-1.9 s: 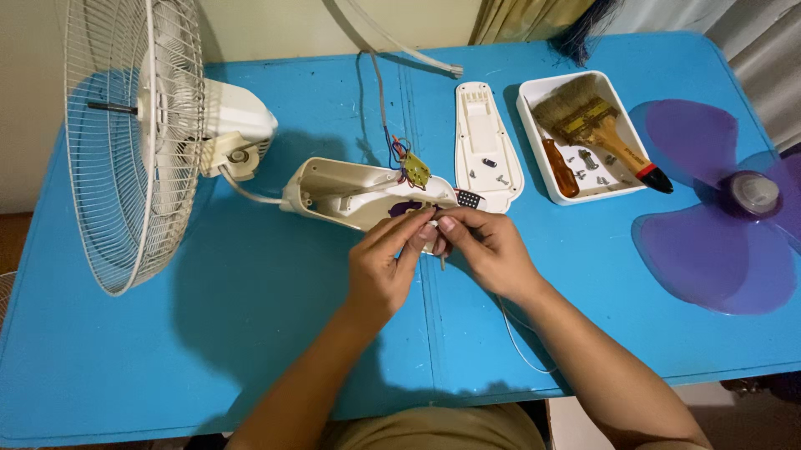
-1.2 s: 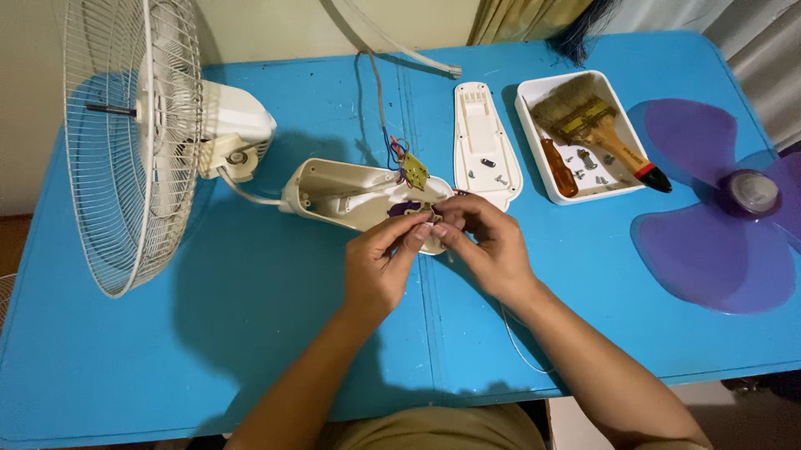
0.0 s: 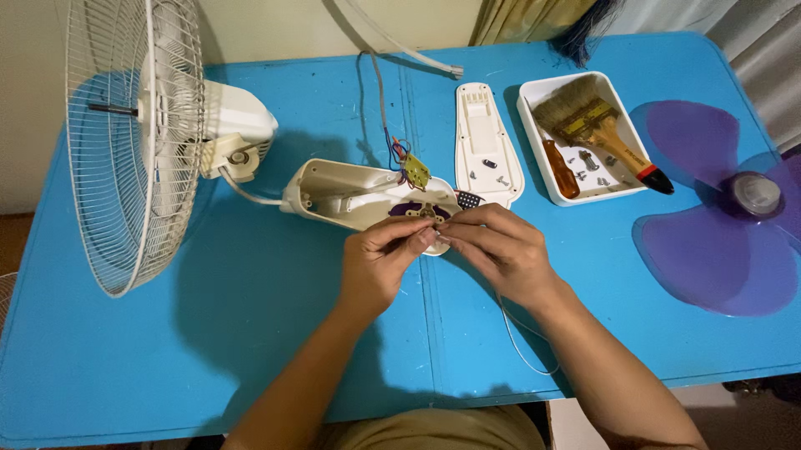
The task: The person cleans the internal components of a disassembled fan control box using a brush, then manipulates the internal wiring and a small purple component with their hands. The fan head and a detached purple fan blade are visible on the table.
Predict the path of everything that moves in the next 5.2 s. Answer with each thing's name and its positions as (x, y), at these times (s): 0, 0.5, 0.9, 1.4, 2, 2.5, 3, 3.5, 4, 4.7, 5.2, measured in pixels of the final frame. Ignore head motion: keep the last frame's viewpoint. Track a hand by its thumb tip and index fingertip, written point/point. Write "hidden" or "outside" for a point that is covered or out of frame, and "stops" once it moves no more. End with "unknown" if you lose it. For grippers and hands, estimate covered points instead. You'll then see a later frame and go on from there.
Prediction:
small white plastic switch piece with pull cord: (433, 224) (432, 224) (434, 225) (432, 222) (423, 215) stops
left hand: (427, 234)/(432, 221) (429, 235)/(432, 221) (429, 232)/(433, 216) (431, 234)/(433, 221) (401, 225)/(407, 205) (417, 236)/(412, 238) (421, 242)/(413, 245) (446, 249)/(429, 225) (444, 254)/(424, 233) (445, 256)/(422, 228) (443, 253)/(429, 218)
right hand: (448, 242)/(445, 229) (449, 242)/(447, 229) (452, 240)/(448, 224) (451, 241)/(447, 223) (442, 220)/(442, 209) (431, 218)/(432, 205) (428, 219)/(430, 205) (434, 222)/(433, 208) (436, 216)/(430, 208) (438, 224)/(430, 205) (436, 226)/(434, 209)

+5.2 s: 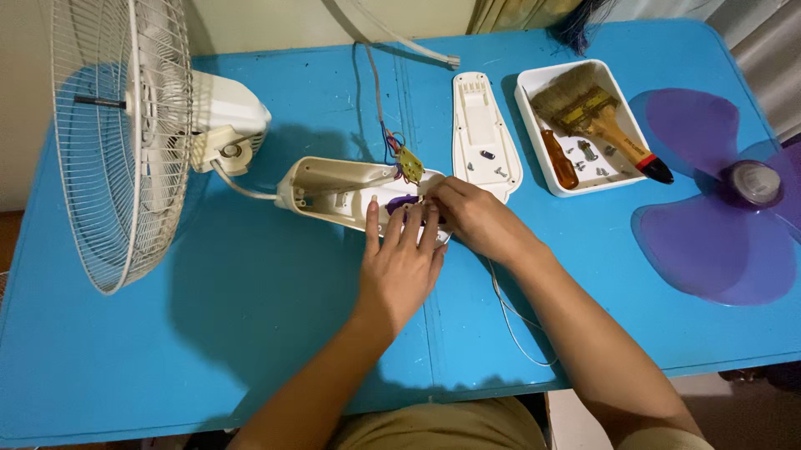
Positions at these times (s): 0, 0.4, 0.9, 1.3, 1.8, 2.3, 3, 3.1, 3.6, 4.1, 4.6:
left hand: (442, 246)/(429, 209) (443, 248)/(420, 217) (441, 250)/(417, 217) (439, 251)/(417, 216) (435, 252)/(417, 217) (433, 253)/(416, 217) (430, 257)/(414, 220) (431, 255)/(413, 220) (430, 256)/(413, 219) (425, 258)/(413, 219) (427, 261)/(415, 225)
right hand: (436, 218)/(433, 200) (437, 218)/(435, 198) (437, 218)/(431, 196) (438, 219)/(430, 201) (443, 229)/(430, 203) (441, 238)/(425, 206) (430, 208)/(428, 199) (430, 207)/(428, 198) (427, 205)/(429, 198) (427, 202)/(430, 202) (428, 209)/(431, 200)

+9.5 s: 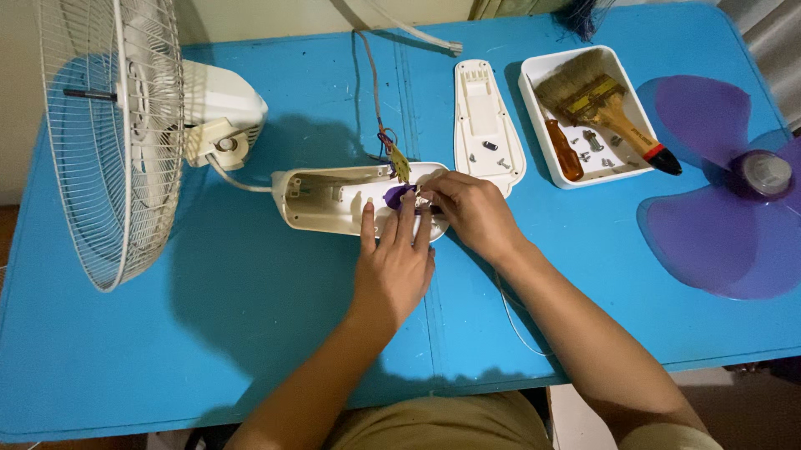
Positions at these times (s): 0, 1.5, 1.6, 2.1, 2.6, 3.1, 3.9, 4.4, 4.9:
left hand: (428, 251)/(421, 206) (432, 254)/(431, 222) (433, 254)/(431, 223) (431, 252)/(429, 221) (432, 253)/(426, 222) (430, 251)/(420, 224) (424, 252)/(433, 223) stops

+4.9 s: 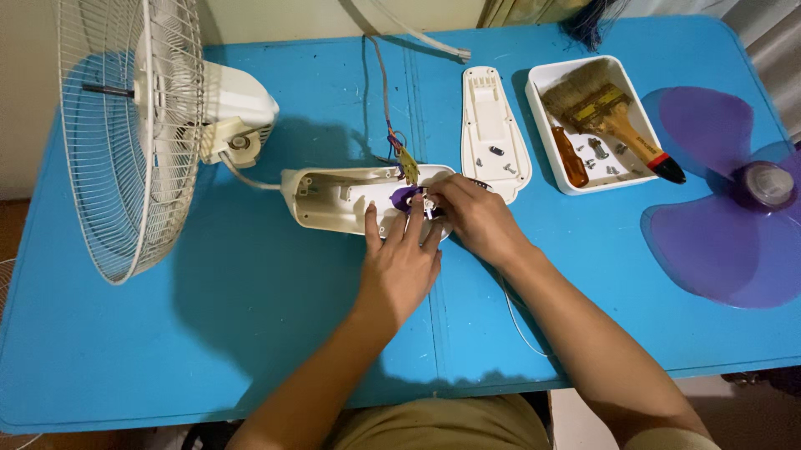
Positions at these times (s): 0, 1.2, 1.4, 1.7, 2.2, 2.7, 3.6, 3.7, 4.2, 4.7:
left hand: (436, 254)/(434, 225) (432, 249)/(421, 224) (427, 249)/(417, 216) (430, 250)/(419, 218) (437, 244)/(407, 216) (440, 252)/(421, 223) (437, 249)/(427, 222) (437, 248)/(427, 219) (435, 250)/(431, 223) (434, 252)/(424, 224)

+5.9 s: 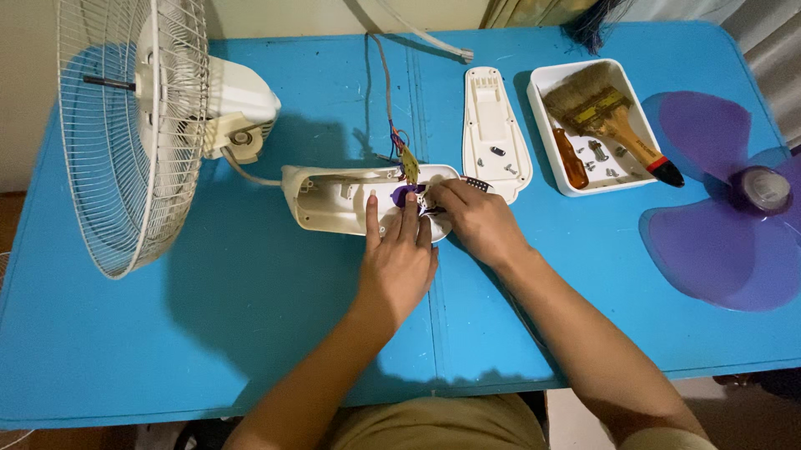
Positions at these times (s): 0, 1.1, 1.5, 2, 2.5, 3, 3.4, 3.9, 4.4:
right hand: (444, 213)/(434, 192) (448, 213)/(436, 192) (442, 211)/(436, 187) (438, 203)/(436, 191) (436, 200)/(436, 189) (435, 194)/(437, 188) (439, 201)/(435, 191) (444, 198)/(441, 185) (434, 203)/(435, 191)

